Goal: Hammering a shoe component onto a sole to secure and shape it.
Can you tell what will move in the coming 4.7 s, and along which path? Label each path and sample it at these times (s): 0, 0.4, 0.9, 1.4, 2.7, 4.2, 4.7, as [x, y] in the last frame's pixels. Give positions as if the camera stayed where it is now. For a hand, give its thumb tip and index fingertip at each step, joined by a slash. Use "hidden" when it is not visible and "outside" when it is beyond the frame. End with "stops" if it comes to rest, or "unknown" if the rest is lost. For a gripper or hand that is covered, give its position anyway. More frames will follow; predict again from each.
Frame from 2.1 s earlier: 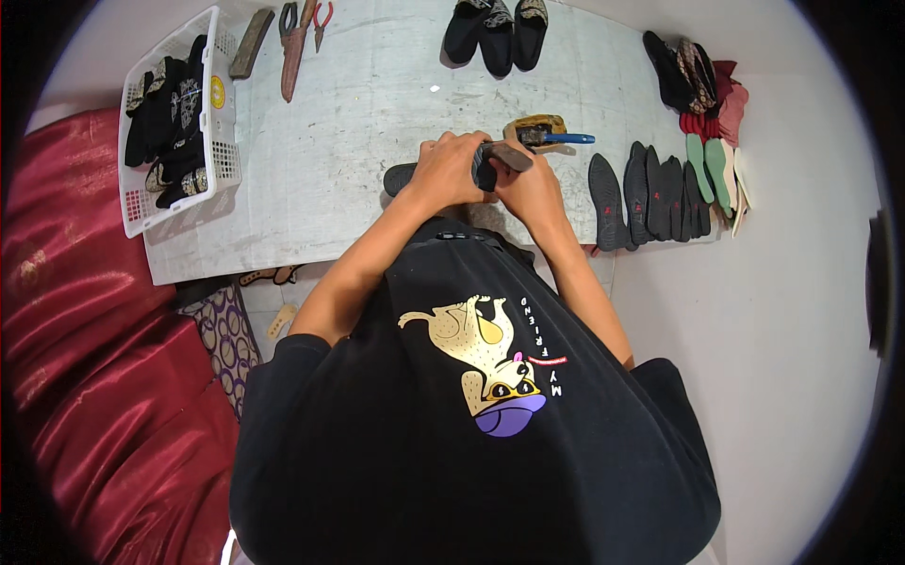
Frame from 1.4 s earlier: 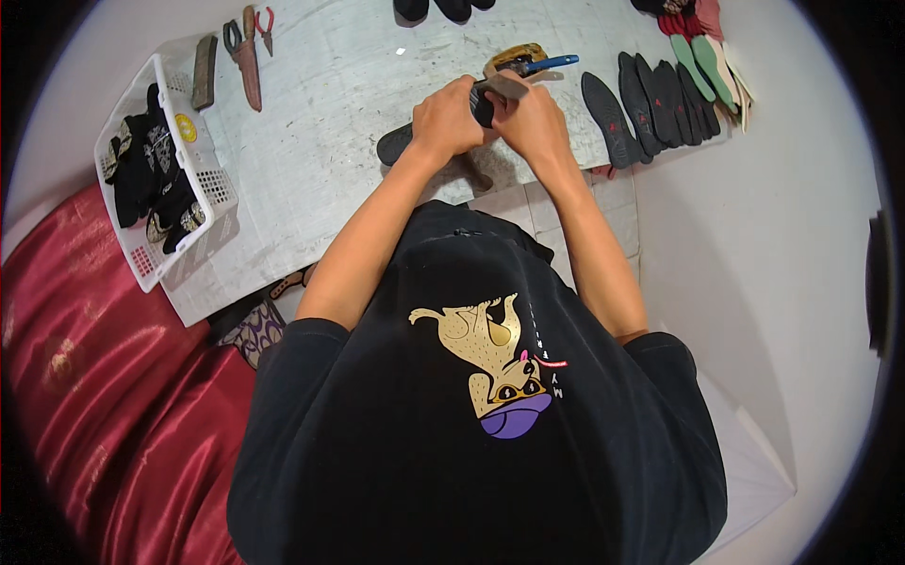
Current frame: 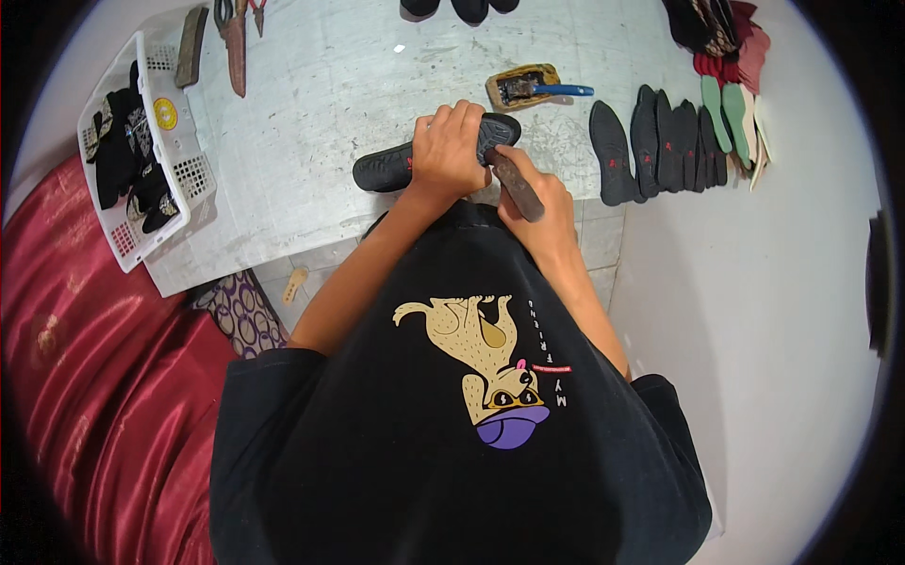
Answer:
wooden-handled cobbler's hammer: [518, 186] [543, 164] [541, 138] [519, 112] [528, 121] [493, 103] [507, 114]
left hand: [484, 157]/[480, 112] [482, 149]/[476, 112] [474, 143]/[473, 103] [477, 139]/[467, 99] [473, 139]/[456, 101] [469, 150]/[440, 103] [469, 152]/[441, 102]
right hand: [500, 191]/[501, 152] [514, 157]/[514, 134] [509, 140]/[509, 115] [498, 128]/[503, 117] [491, 124]/[488, 111] [471, 118]/[472, 106] [503, 127]/[505, 105]

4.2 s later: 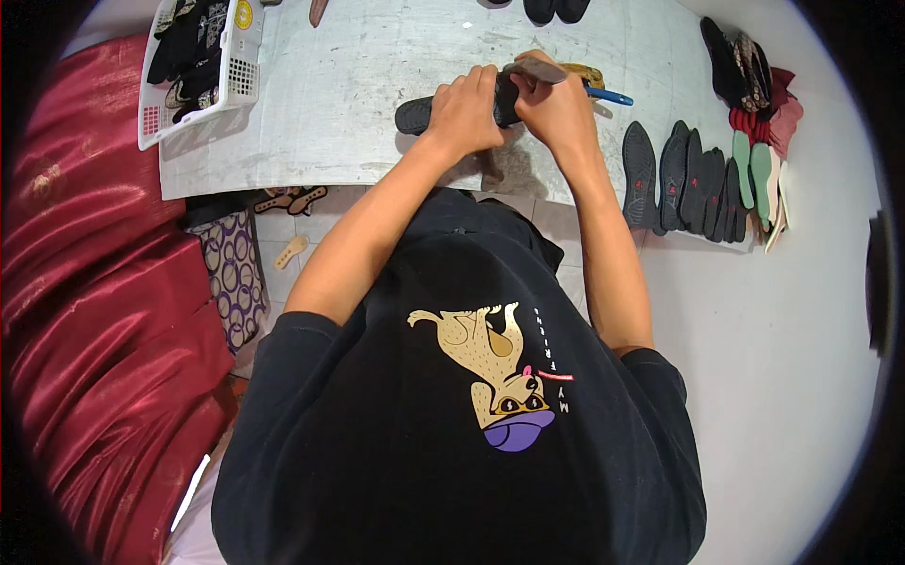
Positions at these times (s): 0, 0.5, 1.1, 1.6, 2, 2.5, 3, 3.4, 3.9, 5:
black shoe with ribbed rubber sole: [464, 107] [473, 103] [471, 103] [481, 106] [487, 105] [497, 107] [499, 109] [504, 108] [496, 105] [493, 105]
wooden-handled cobbler's hammer: [539, 72] [549, 89] [554, 86] [569, 96] [569, 105] [542, 124] [526, 138] [519, 128] [511, 127] [502, 112]
left hand: [505, 122]/[490, 70] [504, 126]/[490, 74] [437, 145]/[427, 88] [443, 143]/[438, 99] [458, 142]/[455, 90] [455, 136]/[466, 90] [458, 139]/[469, 93] [461, 136]/[453, 114] [463, 141]/[465, 95] [454, 139]/[463, 98]
right hand: [516, 80]/[519, 71] [543, 99]/[549, 79] [544, 97]/[548, 79] [546, 93]/[551, 80] [545, 104]/[552, 93] [521, 127]/[525, 112] [509, 135]/[511, 119] [502, 130]/[502, 116] [497, 136]/[498, 112] [486, 113]/[489, 98]

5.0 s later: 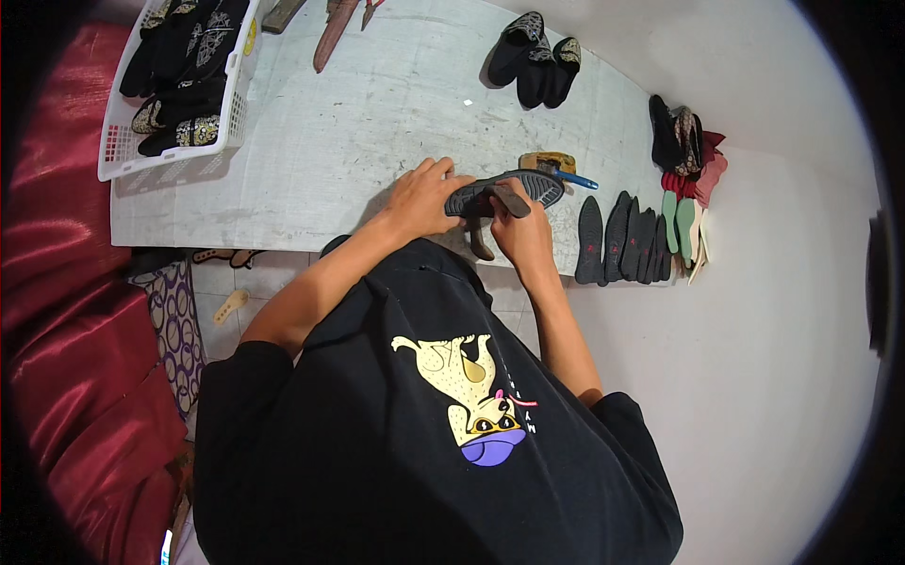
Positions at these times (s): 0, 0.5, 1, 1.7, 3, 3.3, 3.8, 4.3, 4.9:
black shoe with ribbed rubber sole: [498, 192] [506, 193] [508, 192] [480, 197] [493, 193] [485, 181] stops
wooden-handled cobbler's hammer: [511, 202] [507, 231] [517, 225] [555, 234] [555, 216] [559, 222] [552, 221] [556, 225] [547, 222]
left hand: [459, 219]/[471, 182] [475, 196]/[490, 182] [489, 208]/[503, 169] [530, 206]/[547, 177] [533, 179]/[530, 163] [534, 154]/[512, 152] stops
right hand: [496, 201]/[500, 188] [488, 224]/[500, 191] [510, 237]/[512, 236] [551, 243]/[538, 253] [547, 226]/[540, 234] [548, 231]/[543, 237] [543, 231]/[533, 239] [554, 232]/[537, 242] [533, 228]/[528, 236]

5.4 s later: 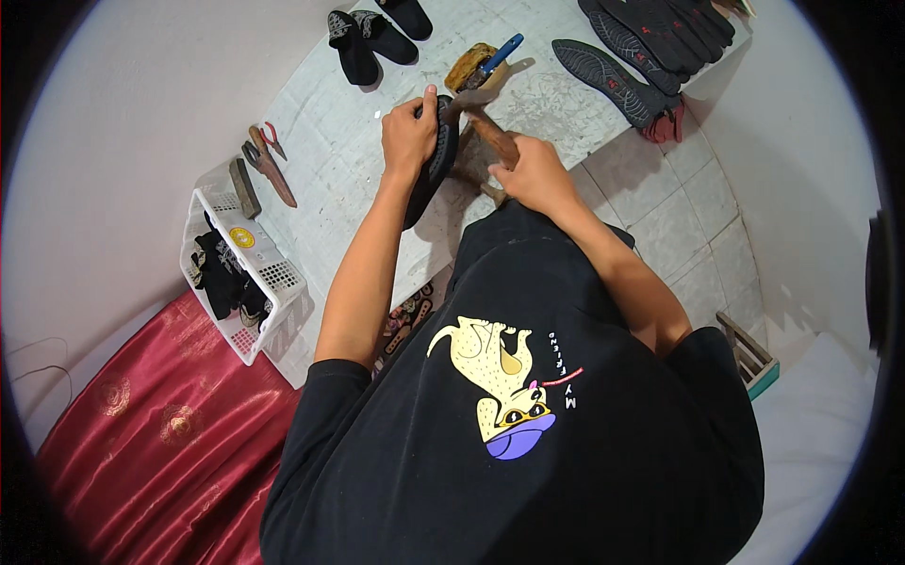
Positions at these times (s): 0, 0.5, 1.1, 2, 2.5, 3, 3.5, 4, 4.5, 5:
wooden-handled cobbler's hammer: [491, 133] [502, 138] [494, 143] [500, 149] [498, 153] [503, 166] [497, 181] [494, 178] [506, 176] [505, 176]
left hand: [431, 88]/[430, 107] [436, 86]/[433, 107] [435, 87]/[432, 107] [436, 86]/[433, 108] [437, 89]/[434, 111] [436, 90]/[433, 112] [439, 92]/[433, 115] [438, 92]/[435, 115] [442, 107]/[449, 126] [456, 110]/[448, 123]
right hand: [490, 165]/[504, 153] [503, 165]/[504, 150] [500, 169]/[500, 150] [502, 176]/[503, 159] [499, 183]/[502, 166] [507, 190]/[513, 174] [506, 191]/[512, 179] [502, 189]/[509, 178] [509, 199]/[515, 191] [502, 202]/[507, 193]

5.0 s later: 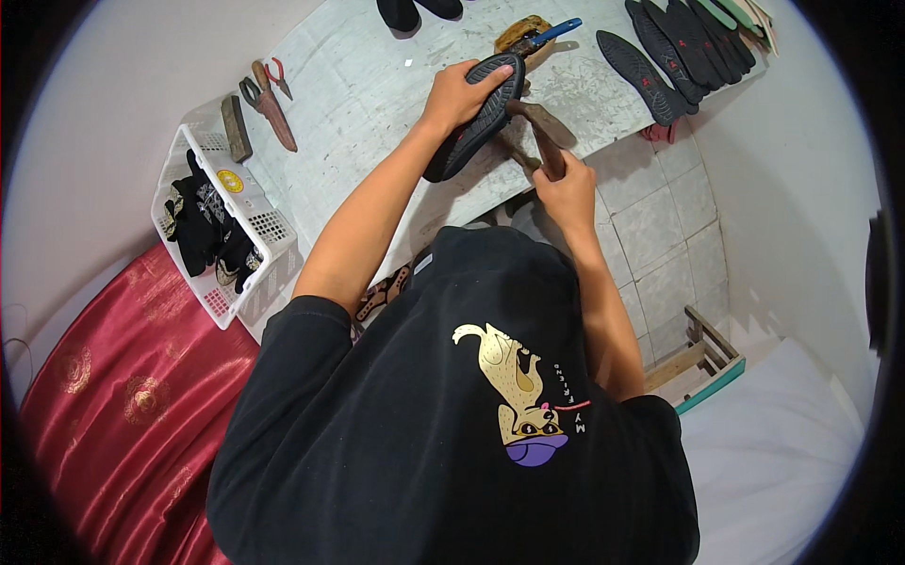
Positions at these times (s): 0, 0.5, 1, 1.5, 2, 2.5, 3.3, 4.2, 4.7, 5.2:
black shoe with ribbed rubber sole: [475, 120] [484, 109] [498, 94] [493, 86] [497, 85] [504, 84] [519, 77] stops
wooden-handled cobbler's hammer: [547, 144] [541, 146] [544, 143] [541, 133] [535, 133] [528, 134] [531, 139] [521, 155] stops
left hand: [510, 71]/[489, 83] [523, 57]/[502, 67] [543, 46]/[515, 53] [525, 56]/[497, 52] [528, 60]/[502, 61] [538, 60]/[518, 56] [529, 85]/[518, 68] [536, 79]/[522, 82] [540, 76]/[524, 78] [464, 108]/[472, 76]
right hand: [542, 168]/[546, 161] [532, 173]/[541, 165] [536, 166]/[543, 162] [535, 158]/[541, 154] [530, 158]/[538, 157] [522, 162]/[533, 160] [523, 166]/[528, 161] [519, 182]/[526, 175] stops

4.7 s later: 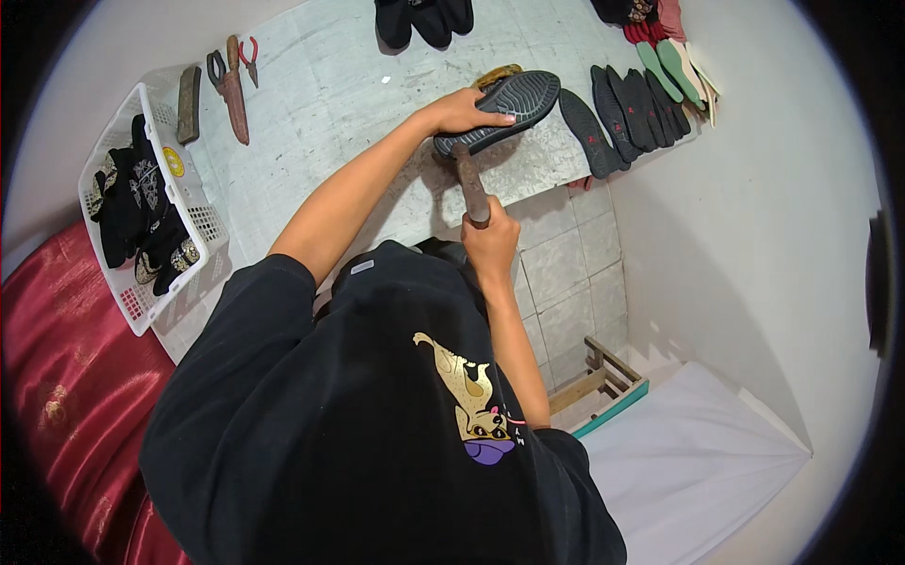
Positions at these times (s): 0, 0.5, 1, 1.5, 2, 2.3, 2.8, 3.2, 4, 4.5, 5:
wooden-handled cobbler's hammer: [474, 192] [477, 191] [488, 182] [479, 171] [479, 153] [494, 150] [488, 152] [494, 146] [495, 142] [495, 140] [498, 161]
left hand: [514, 122]/[491, 118] [440, 135]/[449, 107] [481, 156]/[456, 118] [487, 156]/[463, 119] [483, 156]/[459, 128] [482, 156]/[457, 127] [492, 147]/[474, 107] [485, 146]/[470, 106] [475, 151]/[457, 110] stops
right hand: [468, 213]/[476, 207] [472, 215]/[476, 208] [486, 212]/[492, 208] [483, 199]/[491, 192] [484, 185]/[488, 173] [487, 181]/[491, 169] [484, 184]/[488, 170] [494, 178]/[499, 164] [487, 170]/[498, 160] [485, 172]/[497, 161] [490, 190]/[501, 177]

